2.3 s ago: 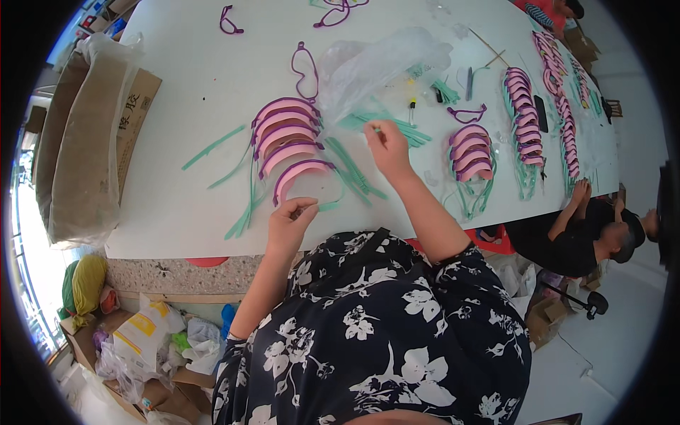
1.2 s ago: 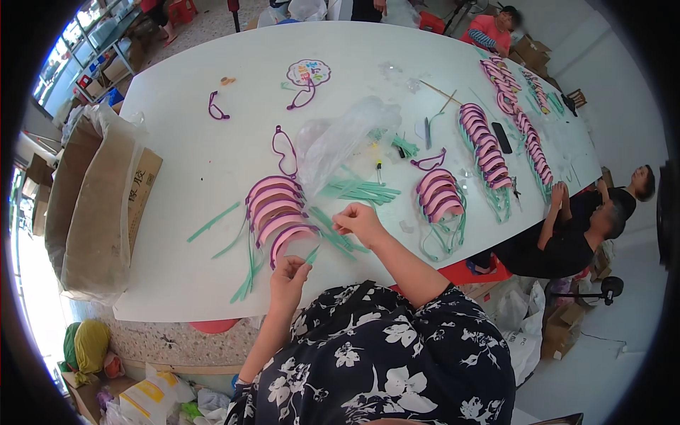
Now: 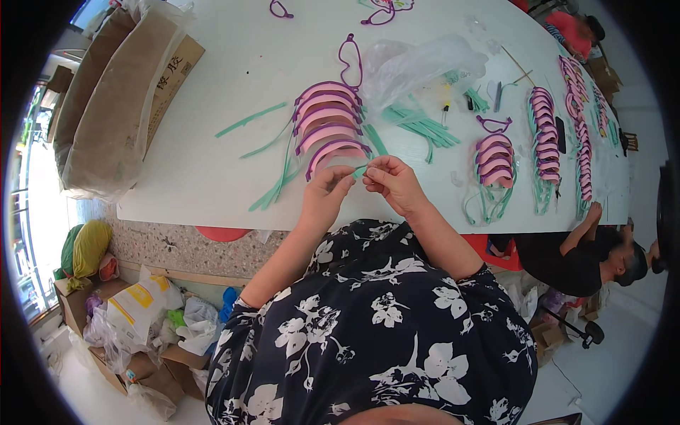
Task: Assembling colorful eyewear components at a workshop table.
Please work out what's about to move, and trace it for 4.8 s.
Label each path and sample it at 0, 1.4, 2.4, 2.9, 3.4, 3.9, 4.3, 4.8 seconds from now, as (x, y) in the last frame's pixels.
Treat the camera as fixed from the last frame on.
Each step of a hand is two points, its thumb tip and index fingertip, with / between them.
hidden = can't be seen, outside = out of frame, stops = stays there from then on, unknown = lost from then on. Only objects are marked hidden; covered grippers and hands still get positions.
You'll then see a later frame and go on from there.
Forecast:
pink and purple goggles with green strap: (337, 148) (336, 149) (334, 151) (337, 150) (331, 158) (322, 159) (324, 164) (327, 170)
left hand: (349, 180)/(350, 172) (351, 183)/(354, 176) (361, 183)/(355, 172) (342, 173)/(341, 163) (341, 176)/(341, 177) (353, 191)/(348, 183) (352, 194)/(349, 186) (337, 204)/(331, 192)
right hand: (373, 170)/(371, 163) (366, 181)/(360, 170) (366, 167)/(367, 183) (350, 188)/(350, 183) (355, 178)/(356, 186) (356, 183)/(360, 182) (357, 185)/(359, 186) (377, 203)/(369, 198)

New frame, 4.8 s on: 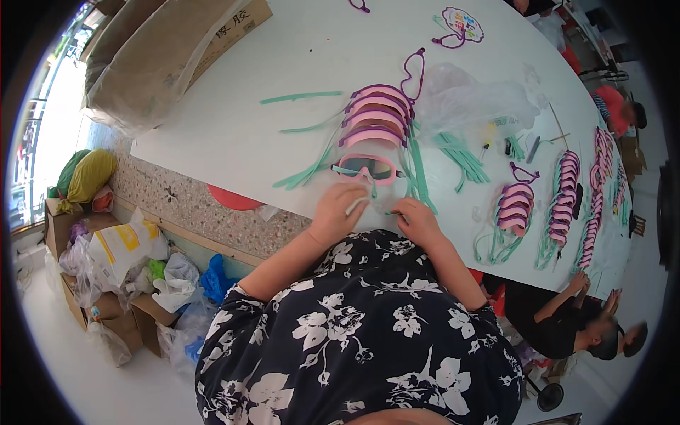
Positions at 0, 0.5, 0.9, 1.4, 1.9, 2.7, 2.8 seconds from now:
pink and purple goggles with green strap: (364, 169) (377, 164) (404, 184) (469, 244) (503, 220) (505, 205) (503, 204)
left hand: (366, 205)/(364, 192) (349, 171)/(348, 159) (375, 198)/(382, 179) (413, 246)/(427, 235) (393, 220)/(398, 212) (309, 187)/(308, 182) (311, 188)/(310, 182)
right hand: (400, 215)/(394, 208) (400, 179)/(407, 164) (417, 206)/(427, 200) (484, 264)/(487, 259) (513, 237)/(513, 238) (508, 210)/(519, 204) (503, 205)/(513, 197)

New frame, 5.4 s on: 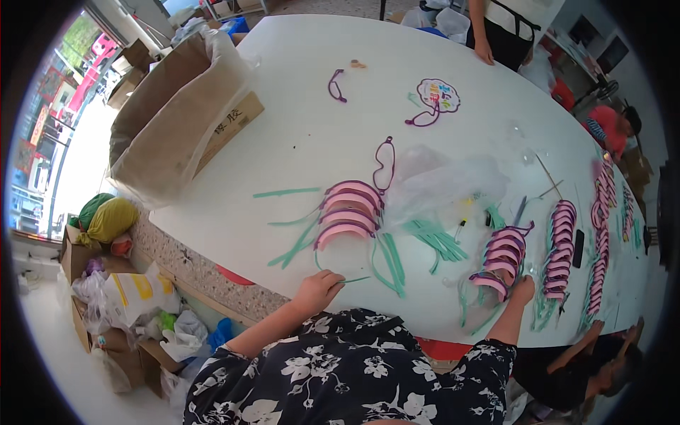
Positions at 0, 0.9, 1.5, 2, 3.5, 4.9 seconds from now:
left hand: (341, 286)/(342, 280) (324, 275)/(326, 269) (327, 269)/(329, 267) (322, 268)/(326, 269) (327, 280)/(328, 288) (327, 272)/(328, 279)
right hand: (523, 277)/(527, 275) (336, 267)/(337, 265) (341, 255)/(338, 258) (343, 255)/(342, 259) (341, 266)/(345, 265) (336, 279)/(337, 272)

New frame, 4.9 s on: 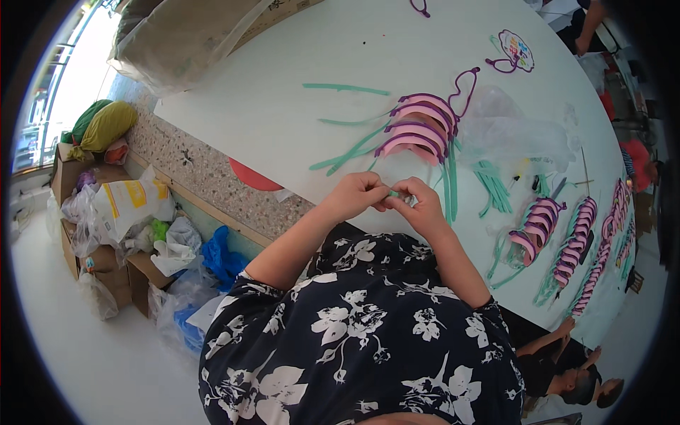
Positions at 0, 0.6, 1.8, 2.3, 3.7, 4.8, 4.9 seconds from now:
left hand: (387, 190)/(384, 197) (359, 107)/(356, 105) (377, 182)/(379, 178) (378, 184)/(379, 177) (375, 180)/(381, 173) (377, 193)/(382, 184) (380, 189)/(384, 182)
right hand: (393, 199)/(395, 192) (388, 197)/(392, 193) (390, 187)/(390, 182) (385, 185)/(388, 183) (392, 192)/(393, 193) (385, 200)/(388, 197) (386, 194)/(393, 186)

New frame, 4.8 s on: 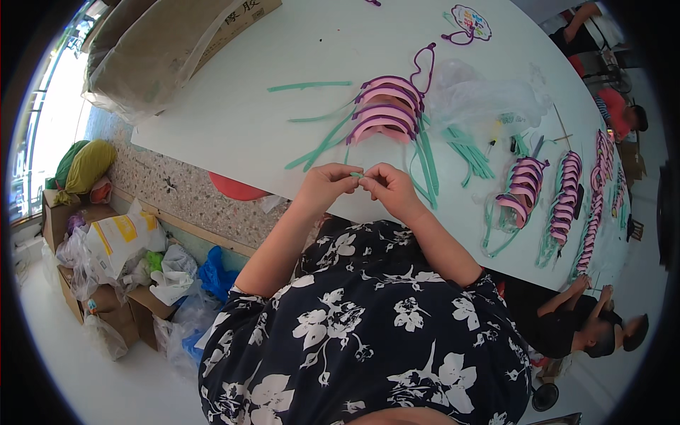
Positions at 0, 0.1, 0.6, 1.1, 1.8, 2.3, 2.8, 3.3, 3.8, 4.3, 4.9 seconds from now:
left hand: (354, 179)/(358, 170) (356, 175)/(360, 168) (353, 167)/(358, 170) (354, 165)/(357, 165) (362, 168)/(360, 162) (367, 165)/(364, 164) (354, 172)/(353, 159) (364, 185)/(361, 182) (374, 187)/(371, 180) (377, 171)/(383, 157) (382, 168)/(390, 159)
right hand: (363, 184)/(366, 181) (363, 178)/(369, 169) (361, 178)/(365, 167) (366, 176)/(365, 162) (378, 164)/(373, 152) (371, 171)/(375, 163) (372, 181)/(372, 170) (409, 194)/(419, 183) (411, 184)/(412, 173) (403, 175)/(397, 164) (400, 171)/(394, 168)

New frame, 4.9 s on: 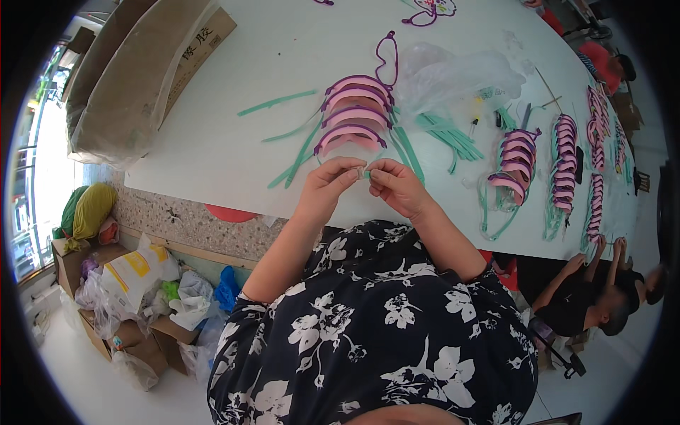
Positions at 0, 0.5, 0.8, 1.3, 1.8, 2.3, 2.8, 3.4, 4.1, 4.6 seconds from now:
left hand: (354, 175)/(362, 164) (358, 177)/(364, 167) (364, 183)/(366, 172) (364, 186)/(367, 179) (361, 183)/(365, 172) (360, 179)/(365, 172) (365, 191)/(365, 183) (360, 187)/(358, 183) stops
right hand: (376, 173)/(370, 170) (372, 172)/(368, 172) (368, 182)/(376, 183) (381, 181)/(381, 193) (388, 172)/(377, 177) (392, 167)/(378, 170) (384, 181)/(382, 181) (431, 110)/(435, 108) (440, 108)/(442, 109) (426, 122)/(426, 114)

